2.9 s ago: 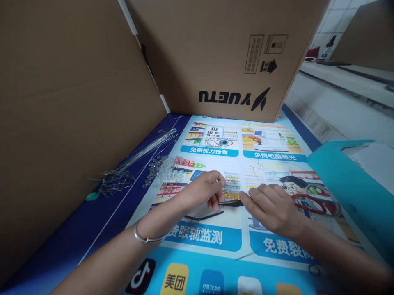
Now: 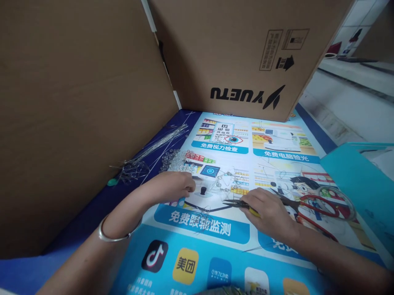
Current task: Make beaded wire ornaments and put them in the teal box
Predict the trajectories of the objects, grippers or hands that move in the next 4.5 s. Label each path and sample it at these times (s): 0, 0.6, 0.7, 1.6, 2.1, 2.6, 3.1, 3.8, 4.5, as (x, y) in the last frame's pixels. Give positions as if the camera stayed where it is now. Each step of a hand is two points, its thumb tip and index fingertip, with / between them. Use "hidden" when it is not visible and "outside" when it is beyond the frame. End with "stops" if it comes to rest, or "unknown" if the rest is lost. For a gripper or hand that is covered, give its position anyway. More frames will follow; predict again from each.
yellow-handled pliers: (241, 204) (240, 204) (240, 204) (242, 204) (241, 204) (243, 202) (245, 201) (249, 199) (258, 182)
thin metal wire pin: hidden hidden hidden hidden (218, 209) (221, 200) (225, 197) (222, 190) (238, 183)
left hand: (190, 191)/(191, 194) (200, 209)/(198, 214) (201, 212)/(200, 216) (204, 214)/(208, 219) (211, 219)/(229, 215) (221, 196)/(222, 197) (221, 185)/(221, 187) (225, 183)/(225, 186) (237, 189)/(237, 190)
right hand: (246, 209)/(242, 201) (245, 210)/(241, 202) (245, 210)/(241, 202) (246, 209)/(242, 201) (246, 208)/(241, 200) (248, 206)/(244, 198) (255, 202)/(248, 196) (259, 199)/(251, 194) (266, 185)/(262, 179)

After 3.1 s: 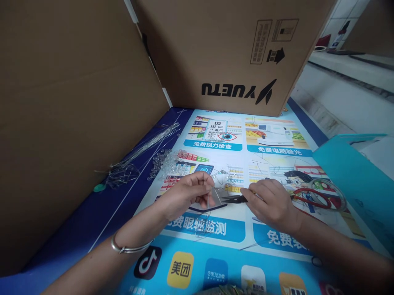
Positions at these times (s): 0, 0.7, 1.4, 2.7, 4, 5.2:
yellow-handled pliers: (239, 199) (243, 197) (252, 179) (271, 166) (270, 166) (261, 175)
beaded wire ornament: (221, 179) (221, 179) (221, 179) hidden (249, 179) (223, 190)
thin metal wire pin: (217, 197) (214, 189) (231, 182) hidden hidden hidden
left hand: (213, 185)/(213, 187) (217, 182)/(217, 186) (230, 188)/(230, 189) (256, 178)/(256, 179) (250, 165)/(253, 164) (243, 156)/(242, 168)
right hand: (249, 199)/(242, 193) (253, 196)/(245, 191) (260, 182)/(255, 176) (270, 175)/(265, 171) (260, 168)/(262, 171) (272, 176)/(265, 171)

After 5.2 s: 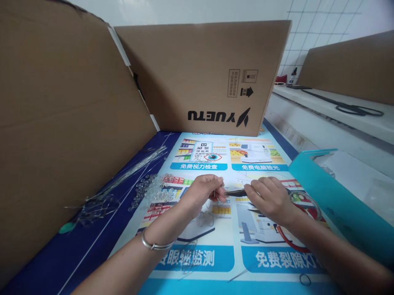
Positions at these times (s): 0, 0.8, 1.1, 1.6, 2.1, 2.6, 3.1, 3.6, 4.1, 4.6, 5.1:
yellow-handled pliers: (243, 193) (241, 195) (240, 195) (244, 199) (242, 196) (238, 197) (236, 201) (235, 202) (235, 202) (236, 203) (239, 205)
beaded wire ornament: (207, 213) (207, 214) (207, 214) (208, 215) (208, 213) (209, 210) (209, 212) (209, 212) (209, 212) (212, 211) (217, 211)
left hand: (224, 178)/(224, 188) (226, 180)/(224, 188) (225, 180)/(225, 188) (228, 186)/(228, 195) (224, 181)/(226, 192) (225, 181)/(225, 190) (228, 184)/(227, 194) (228, 186)/(227, 196) (228, 186)/(227, 197) (228, 185)/(227, 196) (229, 190)/(228, 202)
right hand: (253, 193)/(246, 189) (250, 194)/(245, 190) (248, 195)/(246, 194) (248, 206)/(246, 202) (246, 200)/(244, 194) (248, 198)/(243, 193) (248, 201)/(241, 197) (246, 202)/(240, 197) (246, 202)/(240, 198) (246, 203)/(244, 204) (245, 210)/(244, 207)

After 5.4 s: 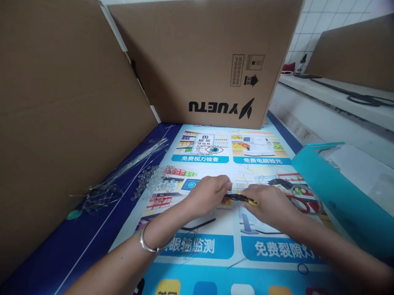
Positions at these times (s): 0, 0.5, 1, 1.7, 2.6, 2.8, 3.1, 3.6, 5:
yellow-handled pliers: (241, 197) (231, 199) (229, 201) (229, 203) (230, 202) (232, 200) (231, 207) (215, 201) (240, 172)
beaded wire ornament: (220, 202) (204, 194) (207, 193) (207, 193) (207, 193) (207, 193) (207, 193) (207, 193) (225, 184)
thin metal wire pin: hidden hidden hidden hidden hidden (213, 226) (207, 213) (205, 178) (223, 177)
left hand: (229, 184)/(228, 195) (195, 183)/(195, 190) (166, 215)/(168, 217) (198, 231)/(195, 234) (207, 227)/(212, 233) (208, 216)/(214, 222) (204, 212)/(207, 217) (204, 177)/(206, 176) (223, 171)/(222, 172)
right hand: (244, 202)/(242, 199) (235, 204)/(232, 197) (233, 206)/(230, 198) (232, 207)/(229, 200) (233, 206)/(230, 199) (234, 204)/(231, 196) (235, 211)/(231, 205) (216, 207)/(218, 199) (232, 181)/(232, 171)

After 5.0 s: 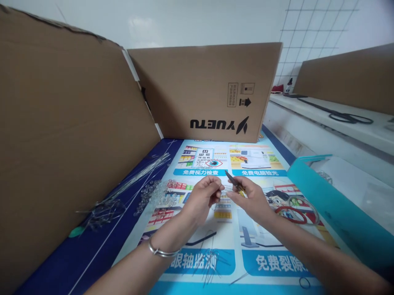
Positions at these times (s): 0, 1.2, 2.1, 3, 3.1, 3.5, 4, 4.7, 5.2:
yellow-handled pliers: (237, 184) (236, 189) (241, 192) (238, 200) (238, 199) (238, 199) (238, 199) (237, 201) (235, 199)
beaded wire ornament: (224, 196) (227, 203) (216, 194) (221, 194) (221, 194) (221, 194) (222, 195) (222, 194) (220, 192)
left hand: (222, 183)/(221, 184) (233, 196)/(232, 192) (218, 178)/(216, 185) (222, 184)/(220, 190) (222, 184)/(220, 190) (222, 184)/(219, 189) (222, 185)/(220, 190) (220, 190)/(222, 193) (219, 185)/(217, 190)
right hand: (230, 193)/(231, 184) (234, 196)/(234, 192) (247, 194)/(244, 190) (245, 197)/(240, 194) (245, 197)/(240, 194) (246, 198)/(240, 195) (248, 198)/(240, 196) (241, 203)/(237, 201) (241, 200)/(238, 198)

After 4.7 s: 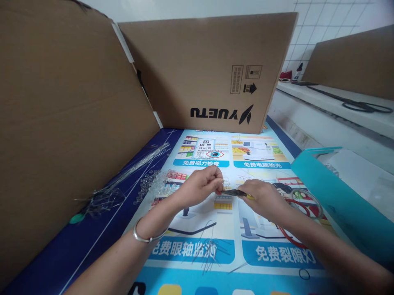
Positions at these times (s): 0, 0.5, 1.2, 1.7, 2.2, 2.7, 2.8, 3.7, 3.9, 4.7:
yellow-handled pliers: (238, 193) (236, 191) (234, 195) (233, 197) (233, 198) (233, 197) (233, 197) (234, 200) (233, 200) (229, 202)
beaded wire ornament: (223, 185) (221, 183) (224, 186) (224, 187) (224, 188) (224, 187) (224, 187) (227, 187) (226, 186) (212, 184)
left hand: (221, 181)/(223, 184) (220, 176)/(218, 181) (221, 177)/(219, 183) (223, 179)/(220, 186) (224, 181)/(220, 187) (225, 180)/(221, 187) (224, 179)/(221, 185) (224, 187)/(222, 188) (222, 185)/(219, 185) (184, 208)/(181, 212)
right hand: (243, 195)/(238, 193) (243, 192)/(240, 190) (243, 194)/(238, 190) (243, 196)/(237, 191) (243, 197)/(237, 192) (243, 197)/(237, 192) (243, 197)/(237, 192) (238, 204)/(237, 203) (236, 204)/(234, 201) (232, 205)/(228, 200)

